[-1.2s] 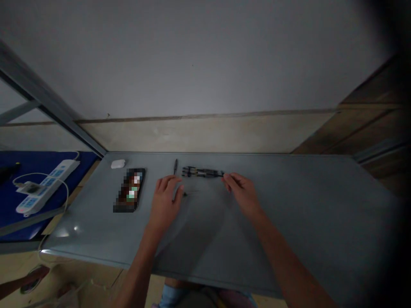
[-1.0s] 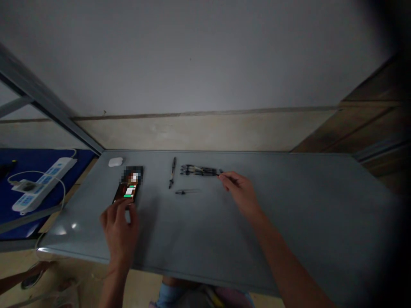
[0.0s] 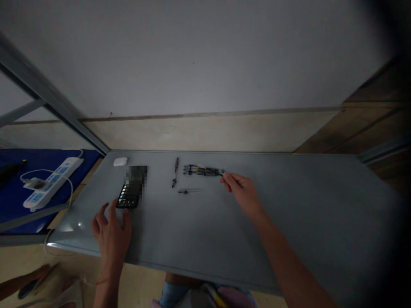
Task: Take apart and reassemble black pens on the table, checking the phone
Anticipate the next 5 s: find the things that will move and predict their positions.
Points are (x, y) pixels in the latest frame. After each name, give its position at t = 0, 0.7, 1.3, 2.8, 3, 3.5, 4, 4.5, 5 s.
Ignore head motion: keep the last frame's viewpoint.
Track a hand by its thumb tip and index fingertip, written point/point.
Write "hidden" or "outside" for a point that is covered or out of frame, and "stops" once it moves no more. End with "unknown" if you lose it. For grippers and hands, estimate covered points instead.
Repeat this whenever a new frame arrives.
black pen with clear barrel: (189, 192) (189, 192) (189, 192) (189, 192) (189, 192) (191, 187) (193, 183) (194, 180) (194, 180)
left hand: (127, 210)/(118, 198) (140, 188)/(127, 181) (139, 188)/(126, 181) (201, 175)/(199, 183) (195, 171)/(193, 184) (208, 199)/(199, 191) (202, 198)/(198, 195) (204, 183)/(203, 185) (204, 183)/(201, 184)
right hand: (224, 173)/(220, 183) (222, 175)/(218, 184) (221, 174)/(218, 184) (219, 176)/(219, 188) (217, 178)/(218, 186) (230, 170)/(230, 181) (230, 171)/(232, 182) (225, 172)/(226, 184) (221, 174)/(224, 185)

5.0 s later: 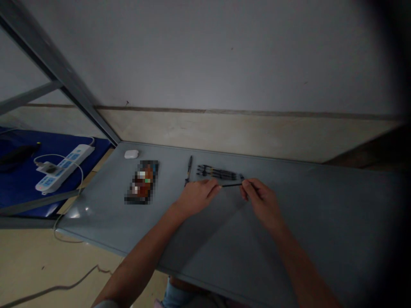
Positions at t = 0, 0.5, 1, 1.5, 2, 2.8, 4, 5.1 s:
black pen with clear barrel: (218, 187) (225, 194) (226, 191) (225, 190) (226, 190) (225, 189) (227, 194) (232, 197)
thin black ink refill: (232, 185) (228, 195) hidden hidden hidden hidden hidden hidden
black pen grip section: (242, 177) (242, 177) (245, 183) (250, 182) (246, 182) (241, 187) (241, 198) hidden
left hand: (221, 188)/(217, 188) (230, 199)/(220, 197) (228, 193)/(214, 198) (226, 191)/(213, 196) (225, 192)/(213, 196) (225, 191)/(212, 196) (223, 196)/(220, 196) (232, 203)/(228, 195)
right hand: (243, 180)/(244, 193) (228, 191)/(232, 205) (244, 184)/(237, 190) (251, 184)/(253, 186) (250, 180)/(250, 182) (250, 180)/(252, 187) (228, 192)/(233, 206) (230, 191)/(233, 205)

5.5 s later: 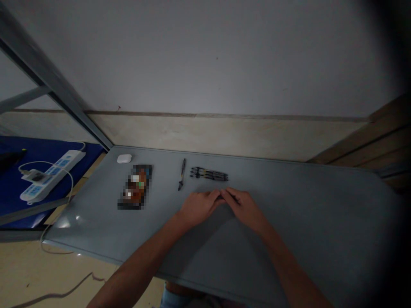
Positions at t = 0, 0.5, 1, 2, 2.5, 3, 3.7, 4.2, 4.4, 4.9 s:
black pen with clear barrel: (221, 196) (221, 195) (212, 187) (245, 195) (248, 201) (249, 203) (246, 205) stops
left hand: (224, 203)/(219, 195) (222, 198)/(216, 197) (212, 183)/(214, 182) (198, 176)/(195, 165) (178, 167)/(170, 153) (175, 169)/(165, 157) stops
right hand: (220, 192)/(225, 204) (222, 191)/(225, 202) (224, 192)/(214, 188) (270, 175)/(256, 191) (266, 177)/(264, 195) (264, 180)/(265, 197) (261, 182)/(263, 196) stops

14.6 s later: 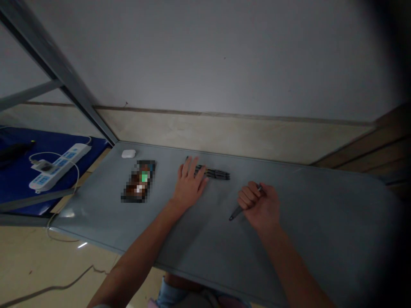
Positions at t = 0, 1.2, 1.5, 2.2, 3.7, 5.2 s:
black pen with clear barrel: (245, 203) (246, 203) (245, 203) (244, 203) (212, 176) (183, 164)
black retractable pen: (212, 176) (212, 176) (212, 176) (212, 176) (212, 176) (209, 185)
left hand: (207, 179)/(206, 166) (187, 166)/(179, 155) (181, 163)/(173, 152) (179, 164)/(170, 153) (201, 166)/(206, 170) (179, 162)/(175, 162)
right hand: (259, 183)/(261, 196) (260, 181)/(261, 196) (260, 182)/(261, 195) (260, 179)/(260, 194) (227, 185)/(222, 195) (224, 189)/(221, 187)

